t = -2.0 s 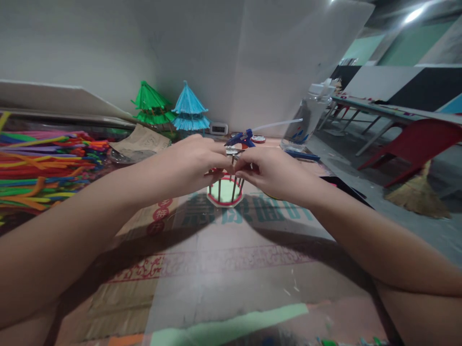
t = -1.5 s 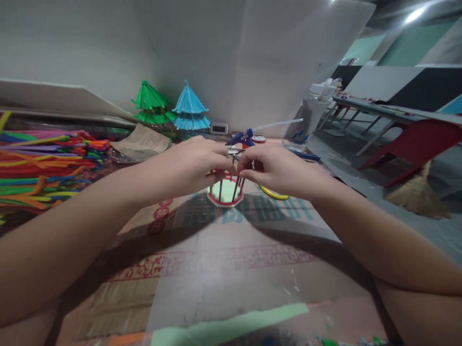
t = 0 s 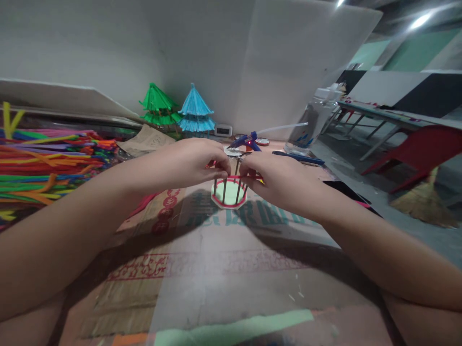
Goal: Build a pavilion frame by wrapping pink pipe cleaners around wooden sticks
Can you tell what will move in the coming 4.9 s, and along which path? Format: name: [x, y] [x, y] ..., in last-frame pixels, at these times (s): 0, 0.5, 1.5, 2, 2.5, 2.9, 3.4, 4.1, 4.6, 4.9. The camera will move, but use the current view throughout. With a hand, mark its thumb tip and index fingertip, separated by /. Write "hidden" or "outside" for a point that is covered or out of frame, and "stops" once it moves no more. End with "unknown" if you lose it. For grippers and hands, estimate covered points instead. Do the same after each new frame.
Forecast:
left hand: [223, 171]/[224, 179] [224, 166]/[225, 171] [225, 172]/[227, 177] [224, 170]/[228, 178] [223, 170]/[227, 178] [231, 176]/[236, 177] [235, 181]/[238, 184] [229, 176]/[236, 179] [228, 172]/[232, 177] [227, 172]/[232, 178]
right hand: [251, 177]/[245, 182] [251, 177]/[247, 183] [249, 176]/[247, 182] [249, 175]/[247, 181] [250, 173]/[245, 179] [246, 174]/[243, 179] [248, 173]/[247, 181] [247, 171]/[241, 179] stops

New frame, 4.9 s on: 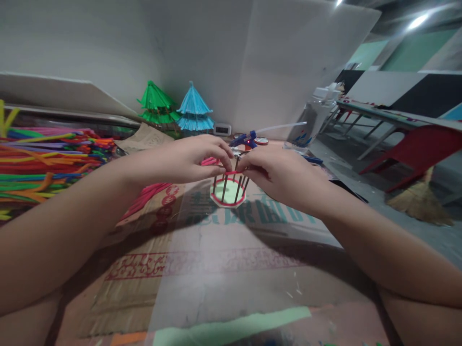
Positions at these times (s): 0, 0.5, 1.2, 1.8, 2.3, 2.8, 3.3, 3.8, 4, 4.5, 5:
left hand: [226, 170]/[231, 177] [228, 171]/[230, 177] [226, 173]/[252, 160] [226, 177]/[250, 167] [226, 177]/[250, 168] [227, 178]/[251, 167] [227, 180]/[251, 164] [225, 182]/[243, 180] [225, 183]/[243, 181] [231, 184]/[242, 179] [230, 170]/[239, 169]

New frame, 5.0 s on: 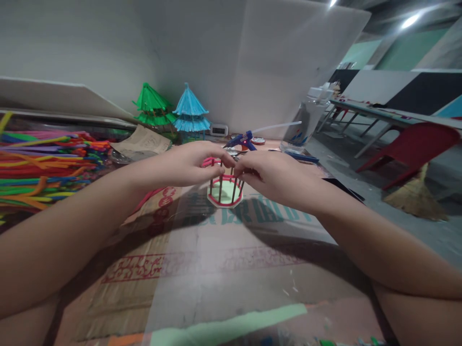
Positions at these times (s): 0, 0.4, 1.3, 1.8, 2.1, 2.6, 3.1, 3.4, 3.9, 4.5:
long pink pipe cleaner: [238, 178] [240, 177] [246, 156] [243, 152] [252, 122] [253, 126] [214, 72] [261, 126] [283, 158] [263, 149]
scissors with yellow and red handles: hidden hidden [277, 187] [277, 187] [277, 187] [259, 174] [286, 157] [285, 167] [280, 179] [278, 178]
left hand: [226, 170]/[235, 169] [228, 172]/[235, 171] [244, 161]/[255, 156] [254, 149]/[243, 163] [225, 99]/[217, 120] [227, 115]/[219, 129] [192, 70]/[188, 94] [233, 119]/[221, 135] [245, 146]/[230, 157] [241, 143]/[231, 152]
right hand: [242, 172]/[237, 180] [241, 173]/[241, 179] [254, 145]/[254, 155] [251, 145]/[249, 151] [286, 151]/[281, 137] [266, 187]/[260, 173] [269, 173]/[268, 156] [276, 190]/[258, 172] [273, 202]/[251, 178] [259, 197]/[252, 170]

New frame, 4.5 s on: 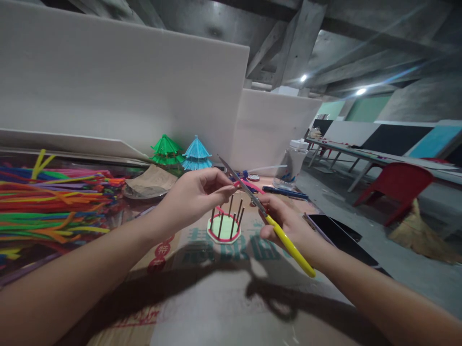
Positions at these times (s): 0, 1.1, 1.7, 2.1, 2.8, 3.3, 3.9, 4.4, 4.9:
long pink pipe cleaner: [256, 189] [254, 234] stops
short pink pipe cleaner piece: hidden hidden [210, 161] [215, 184] [221, 211] stops
blue hot glue gun: [243, 177] [243, 177] [248, 170] [251, 165] [243, 197] [234, 202] stops
left hand: [238, 190]/[231, 195] [203, 161]/[212, 158] [209, 162]/[211, 160] [217, 187]/[217, 188] [219, 209]/[219, 211] [212, 208]/[215, 212] stops
right hand: [252, 233]/[248, 208] [258, 204]/[256, 197] unknown

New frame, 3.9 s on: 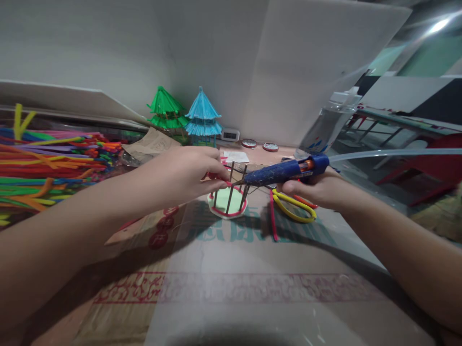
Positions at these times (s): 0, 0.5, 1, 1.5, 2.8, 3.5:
short pink pipe cleaner piece: [229, 185] [228, 184] [229, 184] [228, 184] [218, 185] [219, 184]
left hand: [224, 180]/[225, 184] [226, 180]/[224, 186] [226, 181]/[223, 186] [226, 181]/[221, 185] [215, 178]/[217, 185] [214, 179]/[217, 188]

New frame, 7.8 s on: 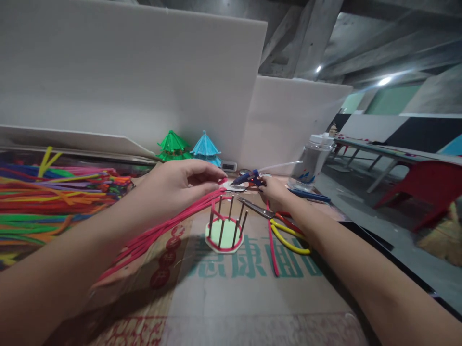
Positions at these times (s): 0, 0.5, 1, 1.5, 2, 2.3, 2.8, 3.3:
short pink pipe cleaner piece: [222, 185] [232, 192] [236, 204] [239, 198] [239, 208] [235, 206] [226, 208] [226, 215]
left hand: [223, 185]/[223, 184] [228, 194]/[236, 179] [230, 200]/[244, 194] [228, 201]/[241, 187] [231, 205]/[246, 196] [232, 207]/[245, 187] [222, 203]/[225, 203] [217, 213]/[221, 216]
right hand: [255, 188]/[258, 182] [241, 191]/[241, 191] [244, 202]/[245, 212] [243, 201]/[244, 202] [248, 208]/[250, 216] [240, 205]/[243, 211] [234, 211]/[236, 215] [233, 214]/[236, 219]

